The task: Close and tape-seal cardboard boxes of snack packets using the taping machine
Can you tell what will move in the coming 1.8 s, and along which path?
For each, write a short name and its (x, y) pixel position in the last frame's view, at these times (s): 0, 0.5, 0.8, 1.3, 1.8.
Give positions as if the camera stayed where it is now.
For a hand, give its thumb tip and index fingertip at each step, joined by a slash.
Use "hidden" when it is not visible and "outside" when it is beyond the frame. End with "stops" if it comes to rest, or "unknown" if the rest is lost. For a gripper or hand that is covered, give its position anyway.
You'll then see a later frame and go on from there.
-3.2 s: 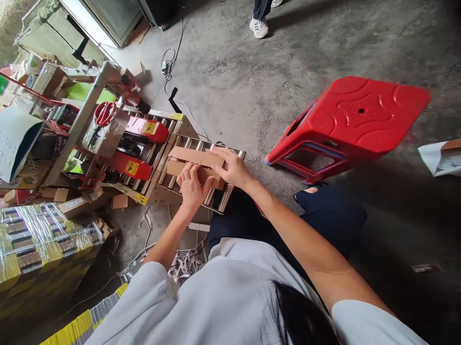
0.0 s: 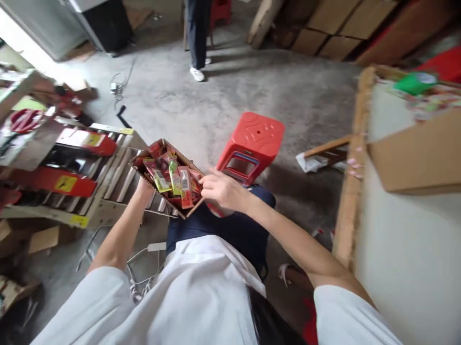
cardboard box of snack packets: (170, 178) (136, 173) (149, 179) (148, 177) (145, 183)
right hand: (206, 189)/(204, 198) (150, 188)/(134, 176) (140, 198)/(134, 194) (149, 171)/(149, 151) (159, 194)/(154, 176)

